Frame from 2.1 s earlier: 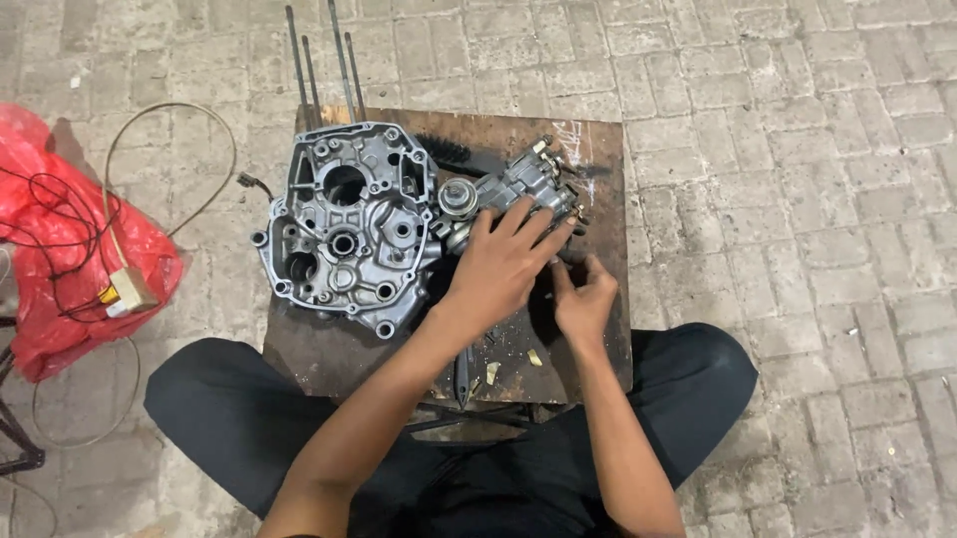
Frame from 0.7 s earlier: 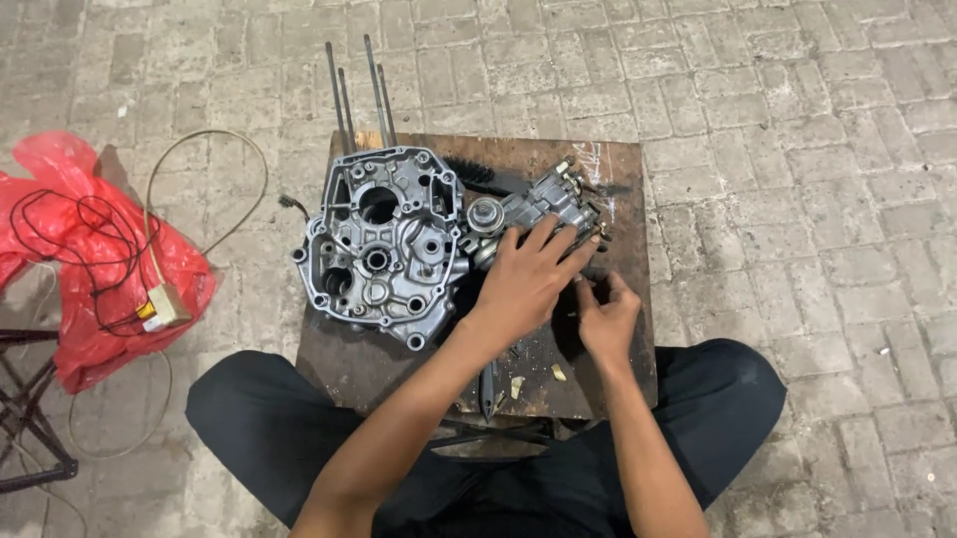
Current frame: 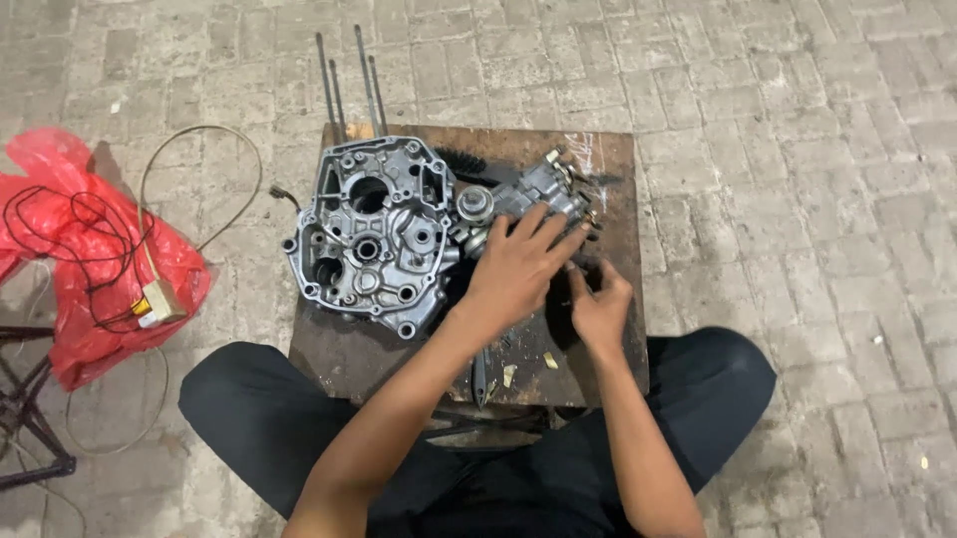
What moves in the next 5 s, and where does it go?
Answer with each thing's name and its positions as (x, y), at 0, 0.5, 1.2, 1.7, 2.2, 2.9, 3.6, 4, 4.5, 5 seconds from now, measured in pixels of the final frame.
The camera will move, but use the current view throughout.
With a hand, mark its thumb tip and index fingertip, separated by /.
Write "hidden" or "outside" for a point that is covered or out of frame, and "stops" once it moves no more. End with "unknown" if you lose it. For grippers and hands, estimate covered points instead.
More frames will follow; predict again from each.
right hand: (573, 265)/(573, 261) (578, 260)/(578, 275) (576, 261)/(574, 268) (570, 263)/(574, 270) (569, 264)/(572, 279) (577, 269)/(576, 287) (573, 272)/(573, 281) (575, 270)/(573, 282) (571, 271)/(575, 285) (575, 266)/(572, 277)

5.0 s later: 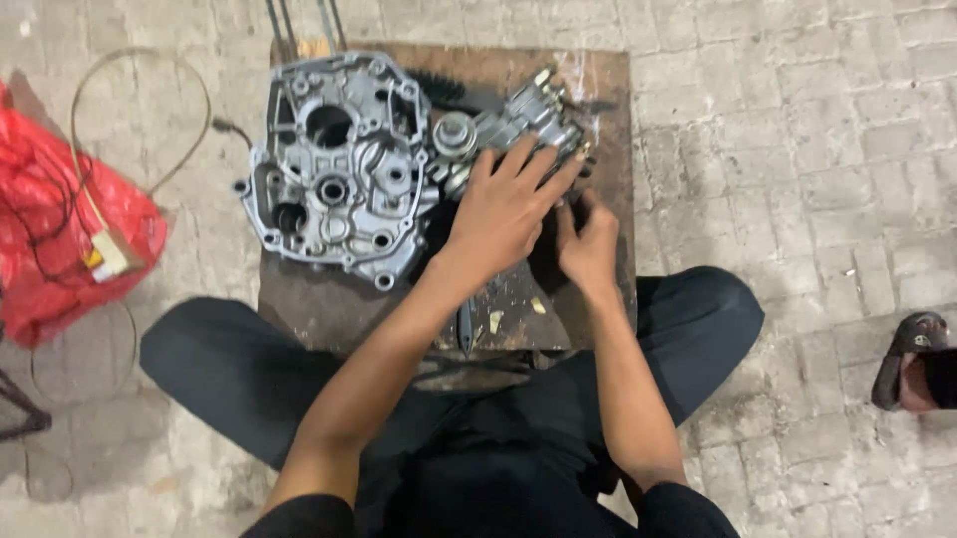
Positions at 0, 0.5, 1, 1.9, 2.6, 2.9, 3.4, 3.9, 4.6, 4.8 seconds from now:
left hand: (538, 208)/(577, 159) (528, 196)/(569, 159) (533, 208)/(572, 166) (541, 219)/(560, 174) (542, 220)/(558, 173) (541, 222)/(558, 175) (544, 221)/(560, 181) (539, 230)/(571, 174) (537, 247)/(575, 153) (537, 246)/(574, 151)
right hand: (566, 203)/(563, 215) (565, 211)/(568, 215) (569, 210)/(564, 219) (560, 215)/(555, 220) (561, 217)/(557, 220) (562, 219)/(558, 224) (562, 213)/(556, 224) (554, 211)/(556, 232) (554, 204)/(555, 225) (553, 213)/(556, 233)

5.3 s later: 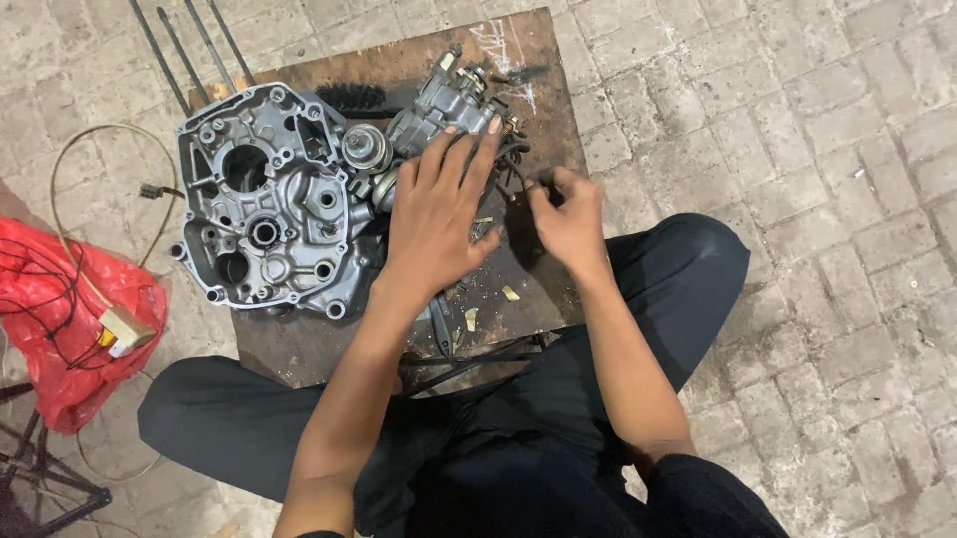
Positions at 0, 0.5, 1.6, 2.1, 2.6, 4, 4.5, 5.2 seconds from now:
small thin metal tool: (520, 178) (510, 177) hidden hidden hidden (531, 123) (539, 119) (588, 126)
right hand: (532, 188)/(533, 199) (508, 179)/(508, 182) (513, 181)/(511, 201) (509, 183)/(503, 186) (509, 181)/(504, 192) (534, 128)/(528, 120) (530, 131)/(527, 121) (578, 135)/(575, 125)

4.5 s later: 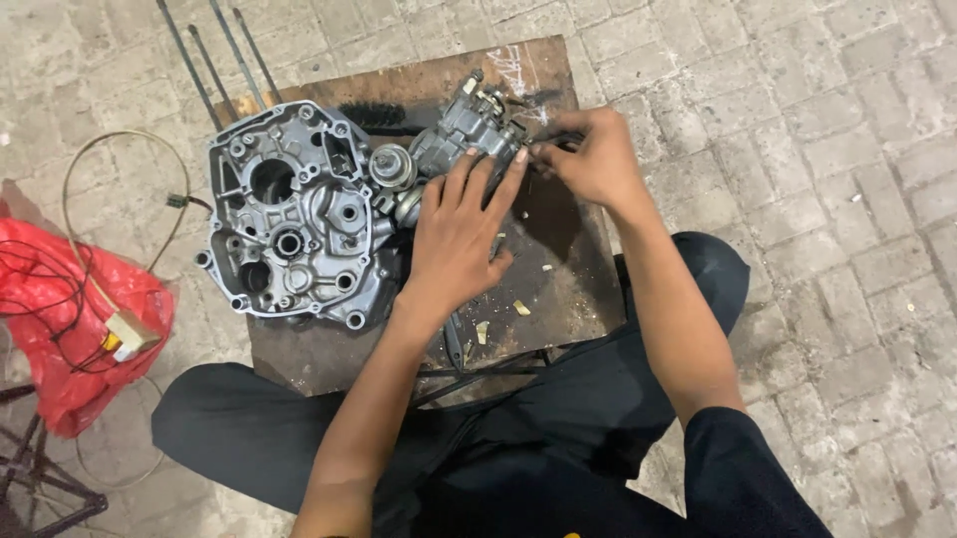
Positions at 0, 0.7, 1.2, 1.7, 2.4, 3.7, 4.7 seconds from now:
silver metal carburetor: (458, 149) (460, 155) (467, 153) (478, 168) (485, 179) stops
small thin metal tool: (550, 143) (596, 151) (554, 152) (562, 155) (564, 162) (567, 169) (600, 163)
left hand: (498, 248)/(523, 153) (503, 249)/(524, 161) (511, 254)/(534, 167) (527, 272)/(554, 191) (534, 279)/(561, 204) (539, 282)/(560, 219) (539, 284)/(559, 225)
right hand: (542, 154)/(539, 145) (586, 159)/(584, 150) (560, 157)/(558, 144) (556, 162)/(563, 156) (558, 167)/(564, 163) (572, 175)/(569, 163) (585, 172)/(582, 156)

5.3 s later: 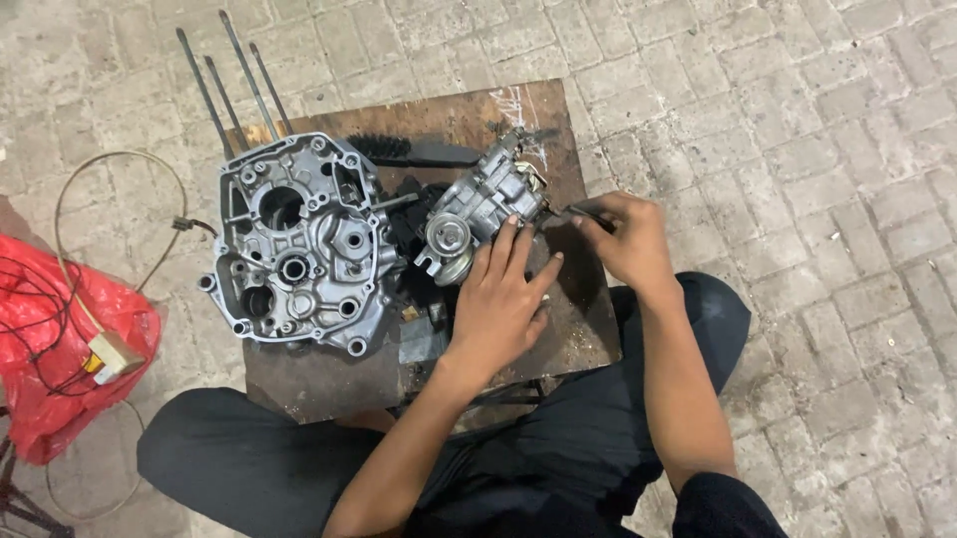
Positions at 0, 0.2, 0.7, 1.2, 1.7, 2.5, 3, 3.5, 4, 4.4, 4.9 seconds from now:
small thin metal tool: (579, 214) (591, 204) (569, 225) (565, 241) (569, 225) (570, 240) (566, 241) (565, 240) (564, 232) (578, 208) (560, 207)
left hand: (535, 312)/(556, 257) (537, 313)/(555, 258) (547, 313)/(572, 239) (564, 254)/(579, 206) (564, 216)/(568, 214) (561, 244)/(574, 239) (558, 247)/(571, 240) (552, 244)/(560, 236) (556, 234)/(561, 228) (543, 219)/(562, 203) (542, 219)/(561, 205)
right hand: (580, 222)/(578, 210) (588, 210)/(582, 206) (568, 236)/(572, 223) (563, 249)/(571, 231) (574, 235)/(574, 239) (568, 252)/(578, 241) (574, 253)/(579, 243) (577, 249)/(577, 247) (566, 243)/(570, 238) (575, 216)/(583, 203) (564, 213)/(566, 204)

